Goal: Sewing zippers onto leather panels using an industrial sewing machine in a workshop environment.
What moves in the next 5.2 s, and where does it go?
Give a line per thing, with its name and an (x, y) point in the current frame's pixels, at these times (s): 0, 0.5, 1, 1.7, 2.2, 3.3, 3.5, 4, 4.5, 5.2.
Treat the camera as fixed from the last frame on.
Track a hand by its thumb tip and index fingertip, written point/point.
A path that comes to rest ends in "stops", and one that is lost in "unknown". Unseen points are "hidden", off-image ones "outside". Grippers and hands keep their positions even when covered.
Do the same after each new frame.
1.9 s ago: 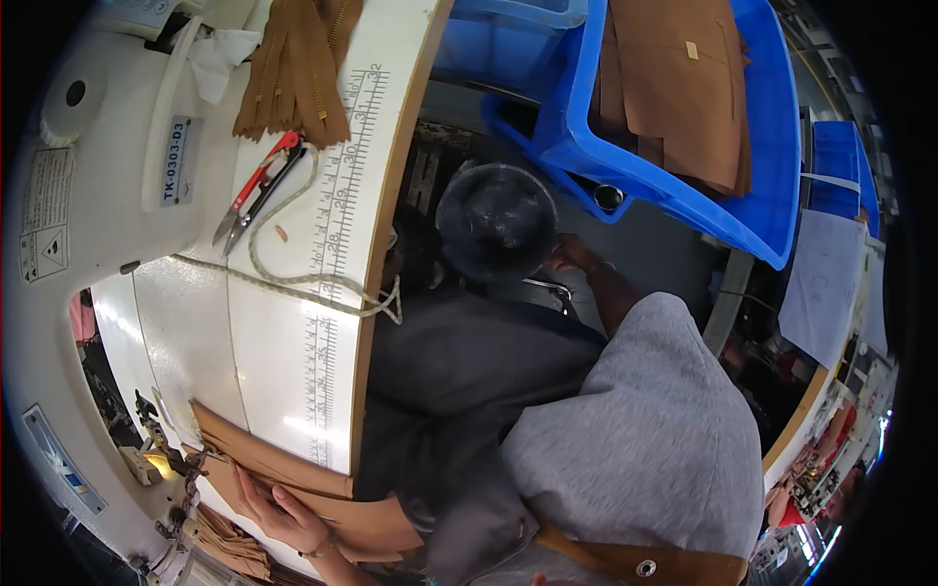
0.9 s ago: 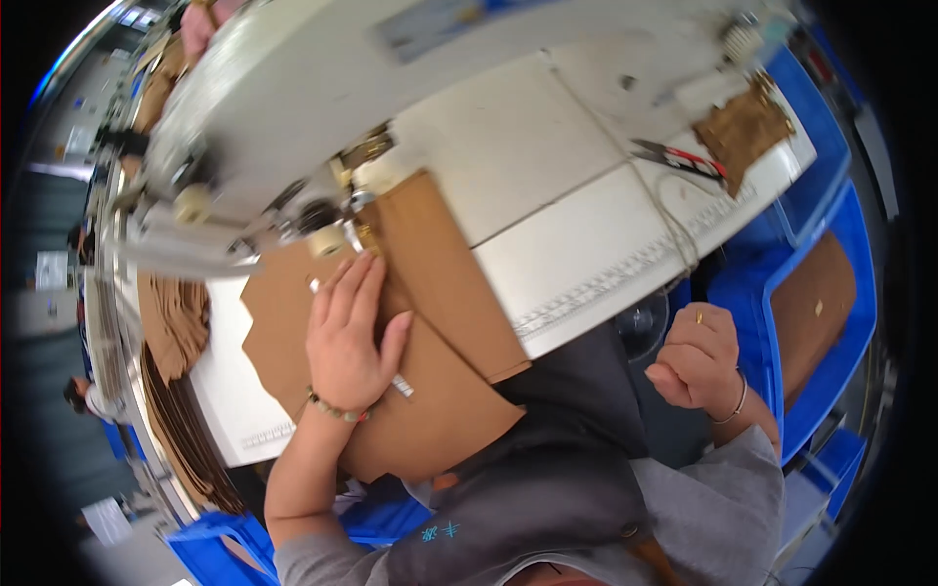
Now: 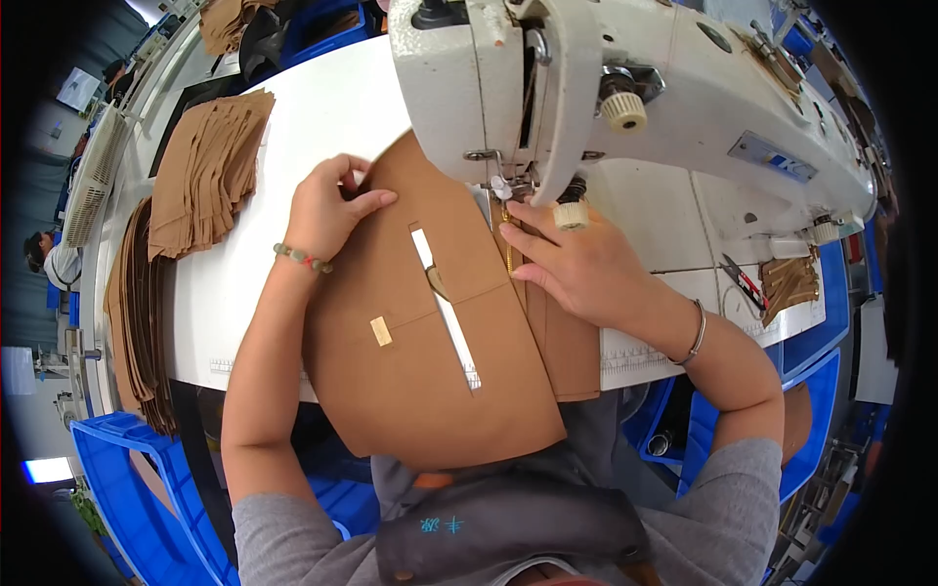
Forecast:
brown leather panel with zipper slot: (432, 311) (478, 358) (476, 343) (478, 337) (472, 327) (467, 286) (466, 279) (469, 283) (468, 290) (469, 291)
brass zipper with brown fabric backing: (554, 315) (537, 242) (518, 336) (520, 336) (510, 319) (512, 305) (512, 296) stops
left hand: (381, 196)/(358, 179) (488, 265)/(489, 249) (509, 316)/(512, 239) (499, 273)/(497, 219) (482, 260)/(484, 213) (470, 189)/(463, 148) (470, 186)/(462, 142) (490, 258)/(470, 192) (486, 279)/(494, 226) (480, 273)/(495, 221)
right hand: (512, 285)/(509, 230) (515, 306)/(505, 232) (529, 302)/(509, 249) (535, 303)/(513, 250) (539, 304)/(521, 253) (542, 294)/(510, 240) (540, 298)/(516, 249) stops

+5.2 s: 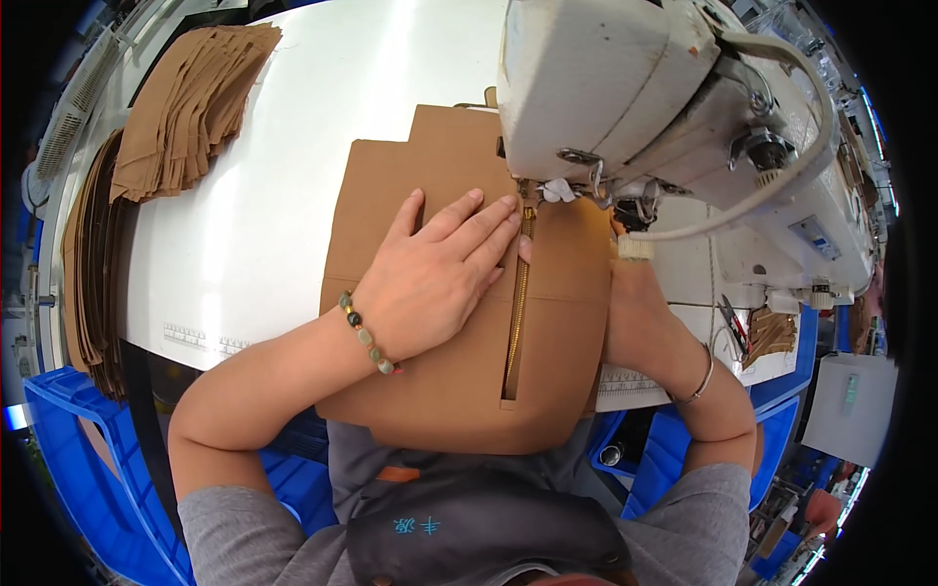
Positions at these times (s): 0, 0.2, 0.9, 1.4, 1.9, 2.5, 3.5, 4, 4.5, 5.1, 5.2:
left hand: (484, 269)/(512, 216) (484, 269)/(513, 218) (495, 258)/(513, 219) (502, 269)/(514, 223) (508, 283)/(512, 224) (509, 281)/(515, 218) (506, 280)/(513, 218) (505, 278)/(511, 222) (508, 277)/(515, 214) stops
right hand: (544, 313)/(528, 253) (543, 314)/(527, 253) (550, 315)/(526, 258) (615, 289)/(611, 265) (546, 281)/(542, 216) (550, 207)/(547, 201) (542, 246)/(549, 231) (538, 282)/(542, 259) (881, 261)/(885, 256) (874, 276)/(870, 270) (874, 275)/(870, 269)

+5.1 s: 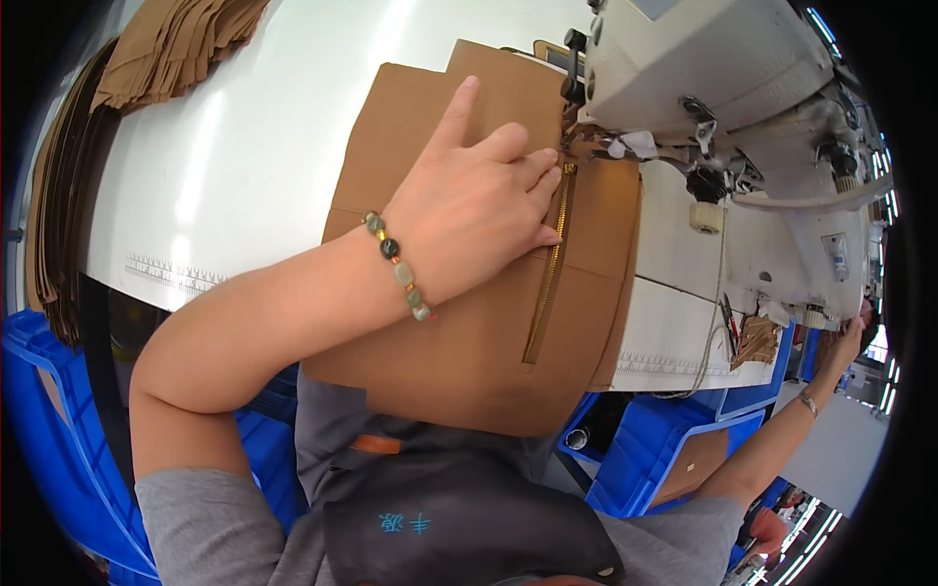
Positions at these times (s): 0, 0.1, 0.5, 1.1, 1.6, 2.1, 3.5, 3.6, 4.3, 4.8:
brass zipper with brown fabric backing: (555, 261) (554, 259) (553, 261) (550, 264) (550, 259) (554, 264) (553, 256) (551, 251) (550, 242) (552, 241)
left hand: (535, 235)/(551, 170) (535, 235)/(551, 171) (535, 237)/(550, 167) (532, 251)/(542, 168) (533, 250)/(541, 164) (525, 252)/(539, 170) (522, 265)/(543, 169) (522, 261)/(541, 165) (520, 247)/(538, 155) (524, 242)/(539, 150)
right hand: (855, 316)/(852, 310) (856, 315)/(852, 308) (839, 319)/(837, 309) (795, 307)/(807, 299) (675, 161)/(662, 149) (566, 246)/(583, 198) (544, 264)/(564, 197) (545, 260)/(565, 193) (543, 249)/(563, 188) (554, 236)/(586, 188)

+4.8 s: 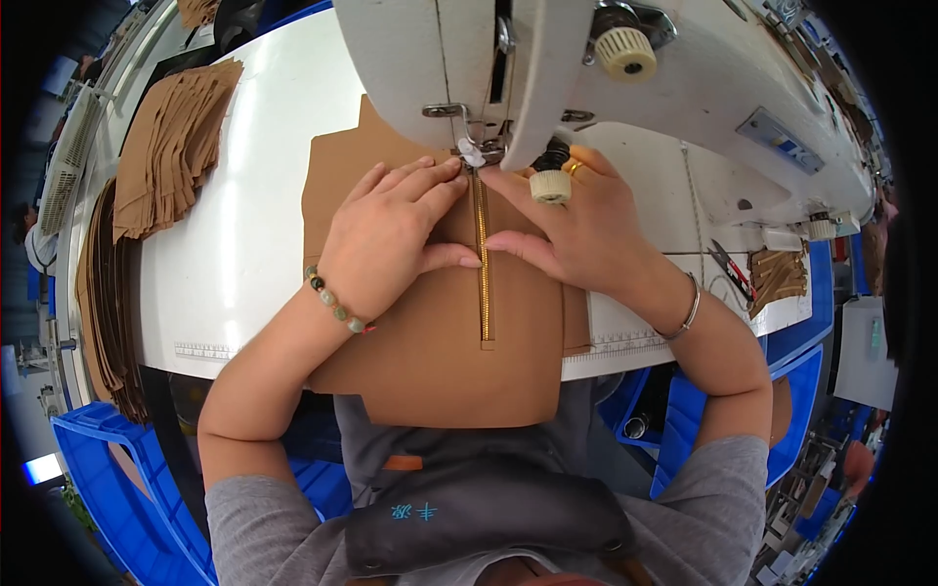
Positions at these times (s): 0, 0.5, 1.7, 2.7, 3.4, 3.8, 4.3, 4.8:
left hand: (471, 260)/(459, 175) (430, 358)/(429, 322) (439, 408)/(439, 395) (425, 491)/(427, 480) (492, 454)/(507, 404) outside (465, 430)/(498, 378) (433, 315)/(418, 333)
right hand: (494, 246)/(509, 193) (535, 349)/(542, 336) (462, 511)/(460, 501) (465, 506)/(462, 499) (462, 478)/(461, 469) (458, 478)/(458, 469) (485, 458)/(495, 451) (512, 385)/(535, 376)

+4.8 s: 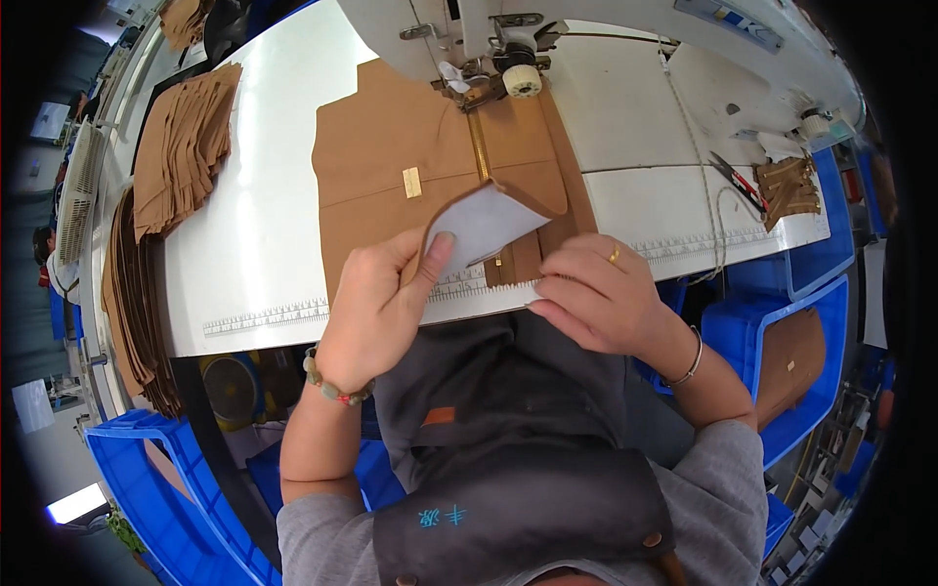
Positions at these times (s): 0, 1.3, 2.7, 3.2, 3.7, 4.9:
brown leather panel with zipper slot: (440, 183) (431, 178) (454, 207) (453, 207) (451, 202) (447, 198)
brass zipper with brown fabric backing: (506, 168) (501, 211) (491, 188) (489, 185) (489, 185) (489, 178)
left hand: (445, 240)/(435, 267) (396, 246)/(416, 250) (485, 330)/(506, 273) (543, 388)/(505, 283) (483, 301)/(495, 263) (494, 271)/(476, 174)
right hand: (535, 309)/(555, 295) (543, 293)/(530, 273) (547, 332)/(532, 305) (600, 283)/(594, 266) (529, 301)/(523, 272) (519, 270)/(502, 174)

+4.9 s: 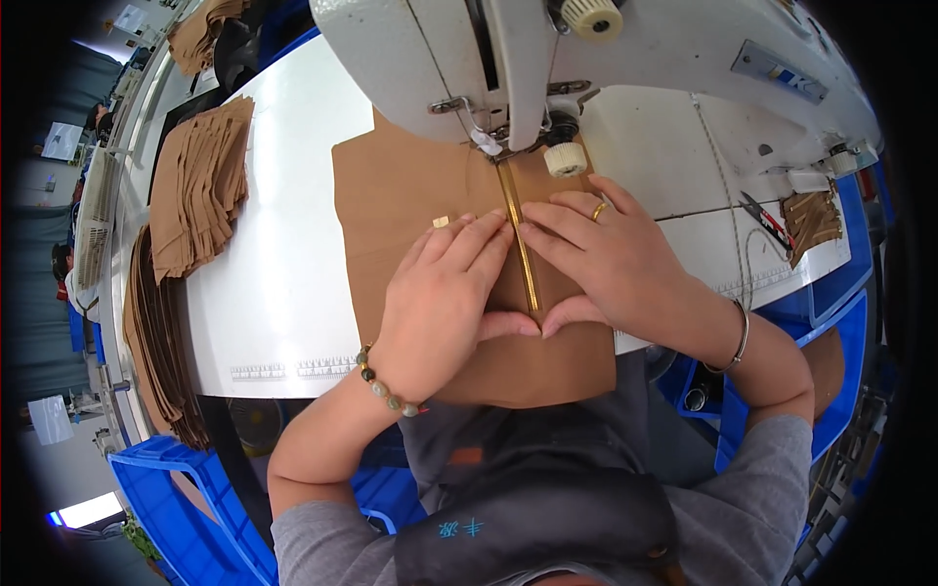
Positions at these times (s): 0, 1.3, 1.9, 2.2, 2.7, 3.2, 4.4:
brown leather panel with zipper slot: (476, 252) (472, 216) (469, 195) (467, 188) (462, 176) (454, 166) (458, 161)
brass zipper with brown fabric backing: (520, 234) (510, 201) (506, 191) (507, 183) (505, 174) (503, 170) hidden
left hand: (524, 327)/(506, 229) (513, 281)/(501, 209) (506, 242)/(488, 179) (511, 269)/(493, 204) (517, 266)/(495, 193) (517, 251)/(491, 183) (516, 246)/(494, 177)
right hand: (549, 324)/(532, 227) (542, 282)/(528, 220) (534, 247)/(520, 188) (539, 256)/(522, 202) (538, 245)/(534, 197) (538, 232)/(519, 171) (534, 233)/(533, 183)

